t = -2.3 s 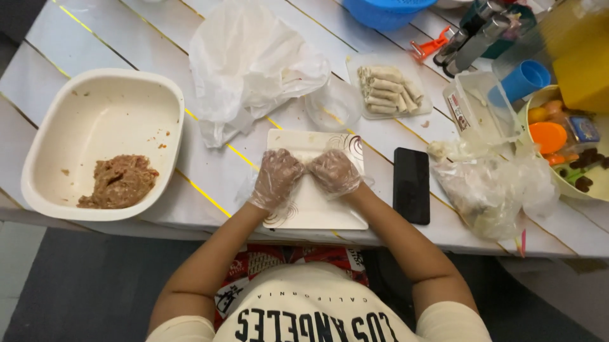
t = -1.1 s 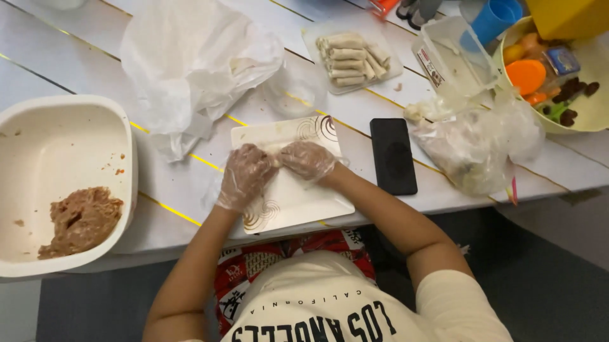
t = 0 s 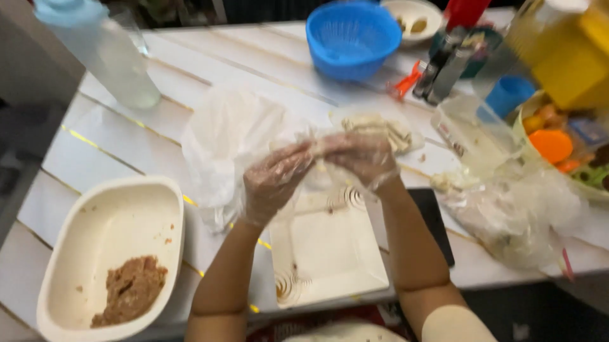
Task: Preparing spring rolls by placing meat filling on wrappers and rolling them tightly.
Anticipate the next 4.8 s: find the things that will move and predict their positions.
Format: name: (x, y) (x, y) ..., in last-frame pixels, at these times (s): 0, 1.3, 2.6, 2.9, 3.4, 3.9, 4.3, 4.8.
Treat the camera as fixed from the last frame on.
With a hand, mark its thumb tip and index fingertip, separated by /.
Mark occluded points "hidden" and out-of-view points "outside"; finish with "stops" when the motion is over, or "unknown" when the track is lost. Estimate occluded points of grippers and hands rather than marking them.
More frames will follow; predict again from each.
white spring roll: (318, 148) (321, 145) (319, 154) (306, 161) (308, 161) (313, 166) stops
left hand: (293, 162)/(306, 150) (309, 162)/(297, 149) (318, 164)/(318, 155) (311, 167)/(302, 156) (316, 167)/(306, 159) stops
right hand: (353, 183)/(332, 146) (336, 155)/(345, 140) (321, 164)/(322, 155) (336, 163)/(336, 148) (322, 171)/(323, 158) (335, 169)/(333, 158) (326, 172)/(328, 165) (327, 169)/(331, 153)

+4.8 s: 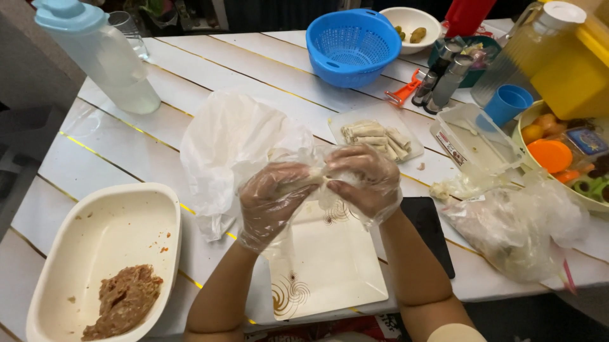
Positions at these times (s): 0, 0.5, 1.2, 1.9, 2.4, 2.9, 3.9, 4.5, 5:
white spring roll: (312, 178) (309, 175) (313, 169) (308, 178) (308, 180) (308, 177) (304, 179) (311, 165) (314, 167)
left hand: (317, 181)/(305, 175) (315, 181)/(307, 175) (304, 192)/(294, 173) (296, 196)/(294, 175) (297, 192)/(294, 174) (298, 193)/(293, 178) (295, 196)/(290, 179) (290, 189)/(285, 160) (303, 180)/(300, 165)
right hand: (326, 182)/(331, 166) (322, 185)/(322, 177) (325, 175)/(330, 165) (316, 190)/(318, 191) (314, 185)/(313, 178) (316, 181)/(317, 179) (315, 184)/(317, 176) (322, 177)/(325, 165) (322, 180)/(325, 160)

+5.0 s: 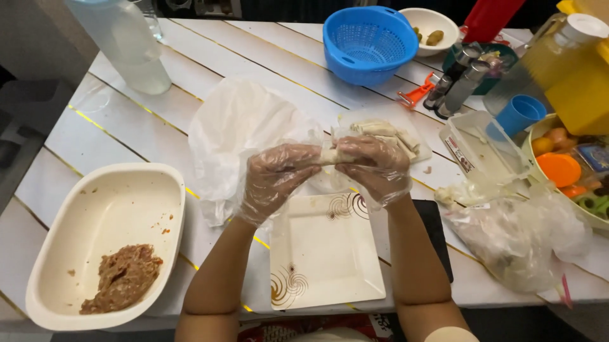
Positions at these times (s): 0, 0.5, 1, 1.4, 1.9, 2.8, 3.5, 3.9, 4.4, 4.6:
white spring roll: (329, 156) (335, 150) (323, 155) (322, 154) (324, 157) (321, 158) (319, 169) stops
left hand: (317, 168)/(315, 153) (317, 165)/(315, 150) (325, 166)/(318, 147) (324, 164)/(320, 151) (326, 168)/(325, 153) (320, 168)/(320, 153) (318, 174)/(313, 153) (311, 172)/(309, 161) (310, 173)/(321, 161) (320, 177)/(322, 166)
right hand: (336, 170)/(341, 149) (338, 163)/(359, 134) (335, 160)/(355, 150) (330, 161)/(345, 148) (327, 167)/(336, 156) (324, 167)/(336, 153) (325, 172)/(331, 156) (336, 174)/(339, 158) (334, 180)/(333, 166) (340, 176)/(337, 163)

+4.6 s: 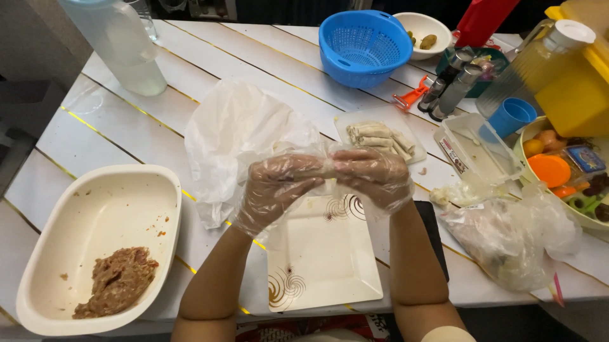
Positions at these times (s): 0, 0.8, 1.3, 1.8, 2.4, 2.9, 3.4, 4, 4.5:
white spring roll: (320, 170) (330, 161) (320, 162) (328, 164) (327, 164) (319, 168) (323, 162) (318, 169) (312, 169)
left hand: (321, 177)/(323, 166) (314, 167)/(311, 153) (318, 171)/(315, 161) (314, 176)/(311, 163) (315, 178)/(314, 167) (316, 178)/(316, 166) (309, 174)/(305, 161) (312, 179)/(310, 166) (312, 181)/(306, 164)
right hand: (341, 177)/(338, 164) (338, 170)/(343, 148) (335, 172)/(339, 157) (337, 175)/(341, 150) (331, 175)/(339, 154) (327, 173)/(329, 163) (334, 168)/(344, 160) (323, 172)/(329, 167) (324, 177)/(327, 167)

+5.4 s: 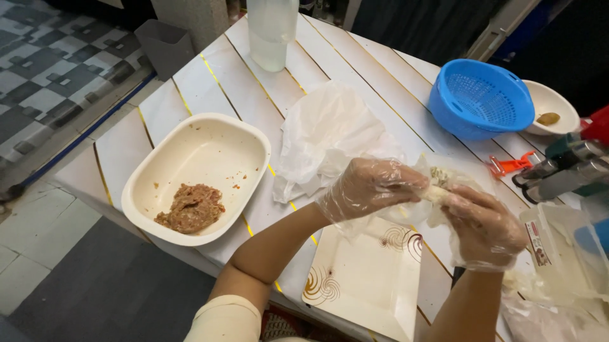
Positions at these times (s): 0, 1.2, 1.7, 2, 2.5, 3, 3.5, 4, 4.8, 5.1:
white spring roll: (434, 194) (515, 205) (502, 219) (502, 211) (500, 205) (502, 208) (504, 211) (506, 210) stops
left hand: (419, 199)/(423, 181) (385, 154)/(373, 141) (390, 155)/(380, 145) (392, 157)/(383, 144) (387, 148)/(380, 139) (384, 146)/(375, 141) (380, 145)/(370, 141) (378, 139)/(369, 136) stops
right hand: (440, 210)/(455, 202) (518, 214)/(529, 212) (513, 223)/(510, 219) (511, 217)/(513, 211) (499, 212)/(497, 206) (502, 198)/(509, 201) (519, 223)/(514, 223) (499, 215)/(500, 212) (533, 214)/(539, 216) (505, 217)/(508, 213)

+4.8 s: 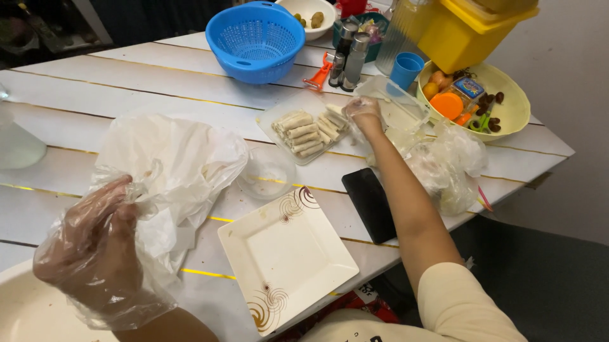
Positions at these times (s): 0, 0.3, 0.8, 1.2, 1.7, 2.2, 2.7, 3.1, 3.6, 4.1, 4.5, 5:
white spring roll: (338, 112) (328, 118) (327, 117) hidden hidden hidden hidden hidden (328, 121) stops
left hand: (126, 196)/(125, 198) (127, 195)/(125, 197) (125, 194)/(124, 194) (128, 191)/(126, 195) (138, 193)/(127, 187) (137, 188)/(130, 186) (132, 190)/(127, 189) (124, 186)/(120, 187) (132, 189)/(124, 186) (135, 185)/(130, 187) (139, 186)/(131, 184) (143, 183)/(133, 185)
right hand: (354, 104)/(358, 102) (334, 127)/(334, 122) (335, 131)/(329, 125) (338, 147)/(318, 114) (321, 144)/(305, 115) (317, 137)/(315, 129) (317, 144)/(311, 132) (321, 139)/(307, 115) (339, 135)/(327, 113) (345, 131)/(324, 109) (341, 140)/(311, 105) (340, 136)/(321, 103)

